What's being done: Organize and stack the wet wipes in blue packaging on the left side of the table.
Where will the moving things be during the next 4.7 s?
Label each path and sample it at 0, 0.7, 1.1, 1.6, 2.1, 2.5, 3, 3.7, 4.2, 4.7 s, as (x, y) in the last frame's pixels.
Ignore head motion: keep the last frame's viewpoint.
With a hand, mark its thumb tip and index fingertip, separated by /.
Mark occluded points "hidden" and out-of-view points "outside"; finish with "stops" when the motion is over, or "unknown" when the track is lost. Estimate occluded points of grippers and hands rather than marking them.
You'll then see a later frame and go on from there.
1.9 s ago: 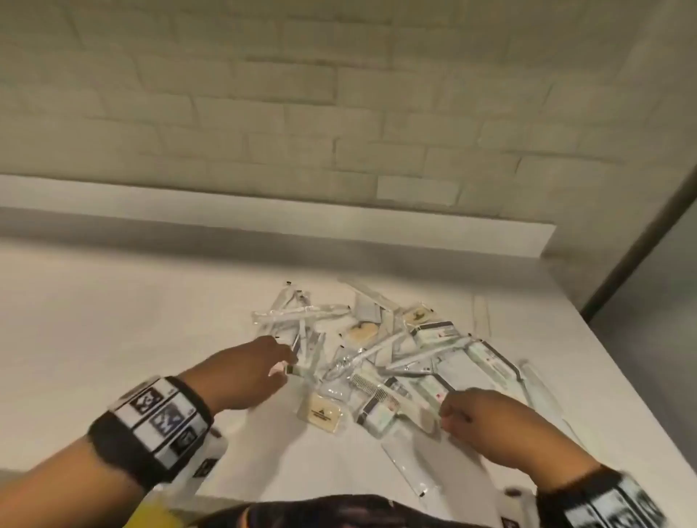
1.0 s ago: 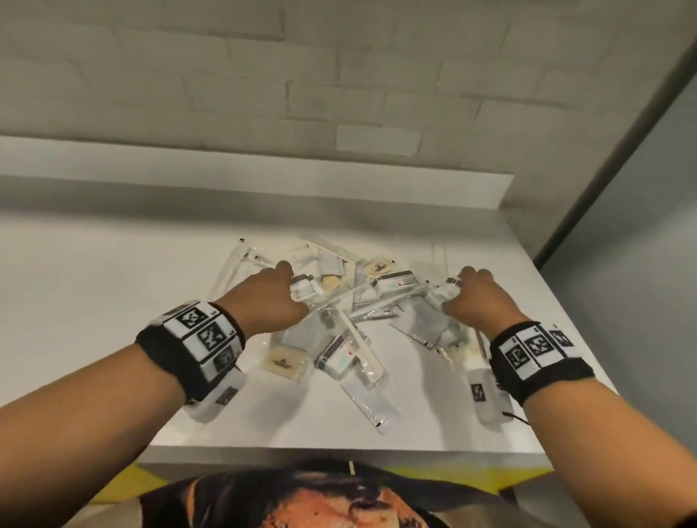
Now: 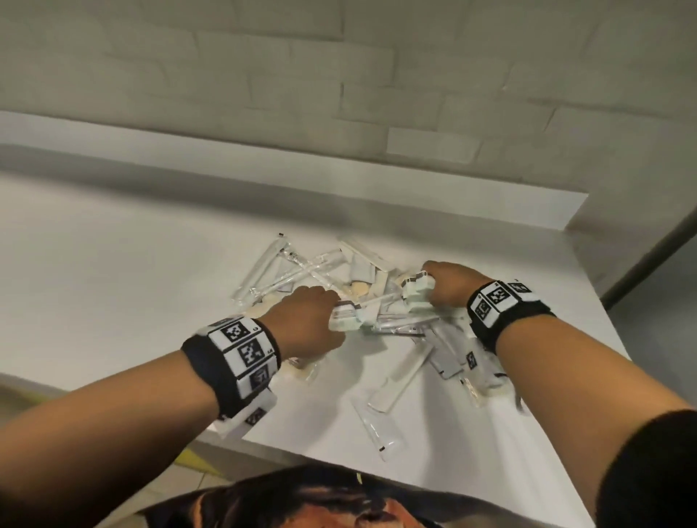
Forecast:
teal wet wipes pack: (344, 312) (282, 250) (319, 269) (231, 284) (221, 269) (226, 268) (217, 289) (207, 306) stops
teal wet wipes pack: (345, 324) hidden hidden (239, 299) (227, 294) (254, 295) (257, 289) (231, 290) (239, 291) (241, 292)
teal wet wipes pack: (418, 285) (422, 285) (378, 245) (272, 251) (275, 251) (275, 251) (275, 251) (275, 251) (278, 254) (243, 261)
left hand: (347, 330)/(340, 306) (286, 263)/(272, 260) (315, 287)/(312, 274) (222, 300)/(236, 276) (236, 252)/(238, 259) (236, 248)/(237, 254) (205, 279)/(225, 277) (212, 290)/(214, 281) (216, 292)/(222, 281) (216, 290)/(226, 255)
right hand: (430, 295)/(424, 279) (428, 305)/(432, 276) (373, 269)/(388, 240) (272, 261)/(284, 226) (230, 310)/(230, 285) (265, 272)/(266, 283) (262, 294)/(263, 276) (246, 299)/(243, 289) (287, 271)/(292, 240) (243, 254)/(248, 246)

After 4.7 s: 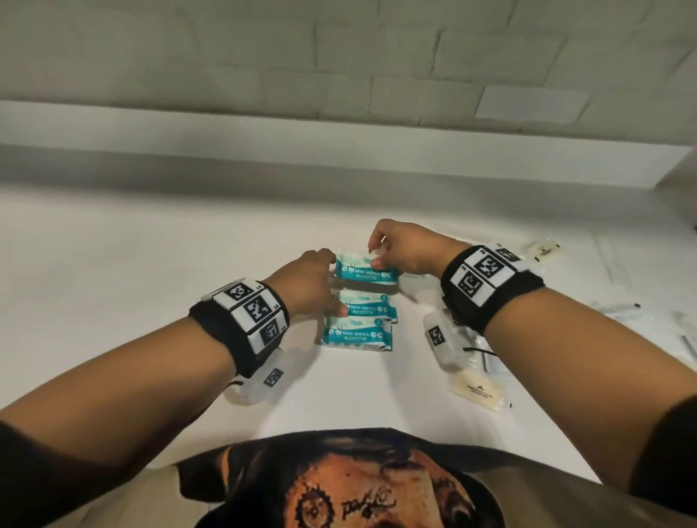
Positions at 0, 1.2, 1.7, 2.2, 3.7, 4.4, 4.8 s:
teal wet wipes pack: (357, 334) (357, 334) (357, 334) (357, 334) (363, 249) (343, 215) (343, 215)
teal wet wipes pack: (367, 307) (364, 316) (364, 316) (364, 316) (367, 232) (346, 198) (346, 198)
teal wet wipes pack: (365, 270) (369, 291) (368, 290) (368, 290) (368, 214) (346, 181) (349, 179)
teal wet wipes pack: hidden (373, 265) (375, 265) (375, 266) (350, 198) (348, 166) (348, 165)
teal wet wipes pack: hidden hidden (399, 240) (398, 244) (347, 182) (351, 153) (349, 158)
left hand: (346, 311)/(336, 264) (356, 283)/(347, 255) (357, 257)/(365, 257) (358, 257)/(365, 258) (361, 261)/(364, 214) (353, 125)/(338, 143) (328, 122)/(356, 156)
right hand: (369, 263)/(369, 251) (381, 252)/(383, 259) (403, 243)/(407, 241) (406, 247)/(399, 237) (371, 190)/(362, 194) (385, 154)/(383, 157) (371, 139)/(354, 167)

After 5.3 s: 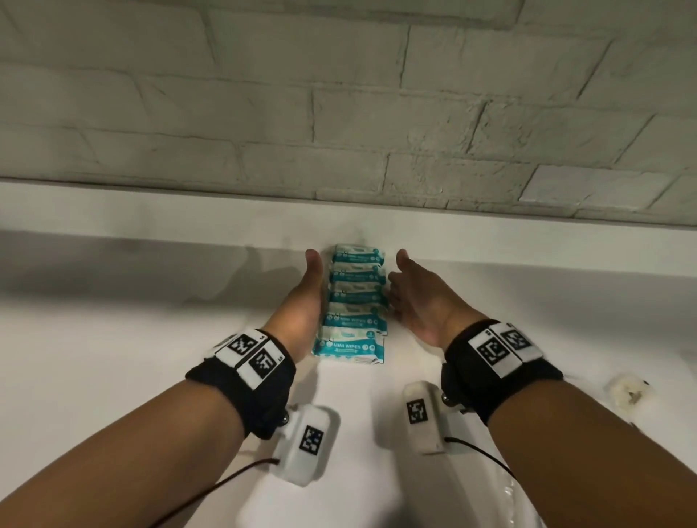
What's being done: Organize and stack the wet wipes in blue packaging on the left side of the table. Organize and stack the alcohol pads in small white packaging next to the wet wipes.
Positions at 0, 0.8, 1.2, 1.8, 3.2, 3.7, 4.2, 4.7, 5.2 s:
bunch of white alcohol pad sachets: hidden hidden hidden hidden hidden hidden (537, 441) (634, 459) outside
left hand: (316, 249)/(358, 275) (314, 246)/(365, 278) (324, 227)/(362, 262) (436, 402)/(432, 379) outside outside/(590, 511) (543, 459)/(519, 451) (641, 462)/(641, 454) outside
right hand: (398, 256)/(381, 275) (360, 360)/(357, 302) (351, 317)/(366, 260) (539, 418)/(520, 377) outside outside/(628, 462) (589, 436)/(614, 415) outside outside

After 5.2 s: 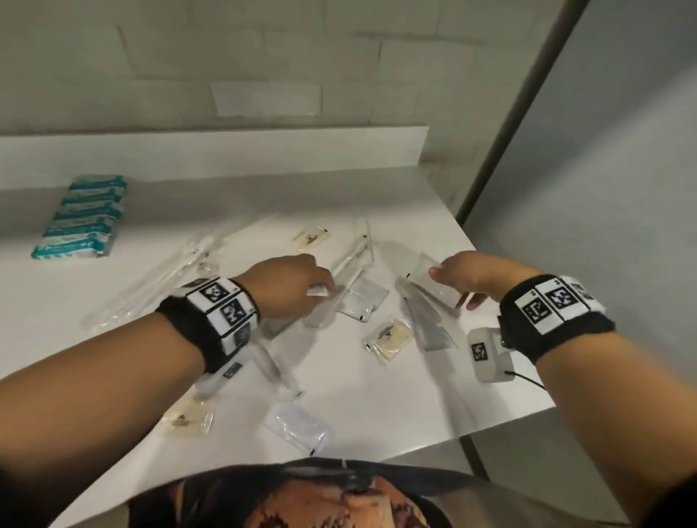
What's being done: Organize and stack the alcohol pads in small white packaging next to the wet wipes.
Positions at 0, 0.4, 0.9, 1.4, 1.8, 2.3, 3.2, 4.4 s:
bunch of white alcohol pad sachets: (318, 291) (335, 274) (361, 268) (239, 217) (207, 252) (259, 299) (185, 248) (232, 207)
small bunch of white alcohol pad sachets: (433, 281) (431, 289) (423, 273) (383, 291) (275, 321) (304, 292) (278, 269) (291, 210)
left hand: (327, 296)/(335, 285) (332, 279)/(333, 271) (360, 284)/(357, 263) (242, 208)/(239, 200) (213, 267)/(218, 255) (269, 307)/(278, 297) (195, 230)/(199, 221) (266, 220)/(283, 213)
right hand: (428, 268)/(440, 278) (455, 303)/(451, 303) (425, 290)/(440, 280) (407, 300)/(403, 290) (290, 330)/(263, 295) (321, 304)/(310, 279) (291, 278)/(293, 261) (309, 201)/(277, 185)

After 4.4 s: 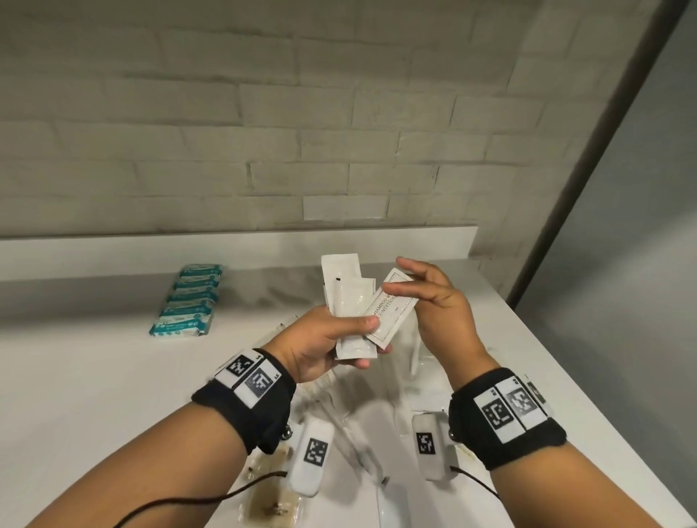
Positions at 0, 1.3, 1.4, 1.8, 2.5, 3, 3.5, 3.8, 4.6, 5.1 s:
bunch of white alcohol pad sachets: (351, 305) (345, 295) (344, 303) (339, 291) (349, 276) (349, 295) (346, 319) (318, 292) (403, 314) (385, 294)
small bunch of white alcohol pad sachets: (392, 307) (396, 294) (399, 296) (416, 296) (385, 314) (388, 299) (391, 313) (393, 321) hidden hidden
left hand: (382, 318)/(389, 310) (363, 293)/(374, 307) (347, 280)/(372, 306) (355, 301)/(359, 291) (361, 310)/(361, 308) (362, 307)/(369, 294) (345, 288)/(373, 327) (352, 299)/(354, 293) (343, 310)/(347, 294) (357, 301)/(357, 297)
right hand: (404, 299)/(385, 287) (386, 299)/(387, 285) (395, 294)/(387, 281) (403, 303)/(401, 294) (383, 329)/(382, 311) (375, 304)/(370, 286) (377, 314)/(369, 290) (385, 336)/(376, 316) (395, 313)/(397, 295) (381, 290)/(378, 277)

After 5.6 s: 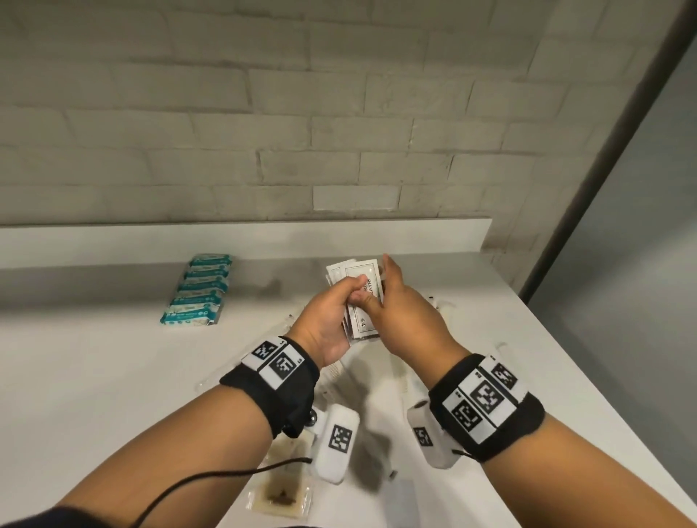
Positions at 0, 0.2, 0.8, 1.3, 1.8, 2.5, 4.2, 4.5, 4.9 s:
bunch of white alcohol pad sachets: (357, 294) (346, 305) (353, 316) (314, 297) (289, 310) (284, 293) (274, 256) stops
left hand: (364, 279)/(383, 280) (365, 290)/(365, 273) (371, 293)/(380, 303) (323, 276)/(333, 257) (277, 296)/(275, 294) (275, 293)/(264, 271) (249, 258)/(245, 255) (253, 250)/(250, 245) (267, 241)/(262, 247)
right hand: (351, 289)/(382, 250) (339, 327)/(378, 237) (339, 360)/(338, 242) (323, 291)/(321, 303) (286, 304)/(293, 307) (286, 293)/(296, 272) (297, 250)/(293, 252) (293, 248)/(291, 259) (300, 256)/(303, 258)

